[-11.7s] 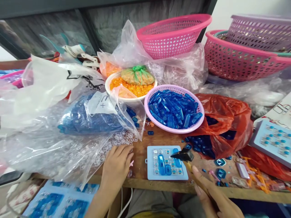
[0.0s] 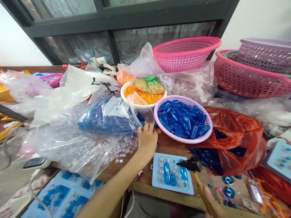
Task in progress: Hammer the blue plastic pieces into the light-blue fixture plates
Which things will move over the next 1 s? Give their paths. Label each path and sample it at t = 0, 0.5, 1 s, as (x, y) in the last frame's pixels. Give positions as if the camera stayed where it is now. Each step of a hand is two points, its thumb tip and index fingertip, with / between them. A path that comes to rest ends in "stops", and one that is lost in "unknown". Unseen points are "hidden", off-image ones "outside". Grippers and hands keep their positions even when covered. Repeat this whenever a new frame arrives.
left hand: (151, 135)/(156, 136) (156, 128)/(158, 127) (171, 174)/(169, 180)

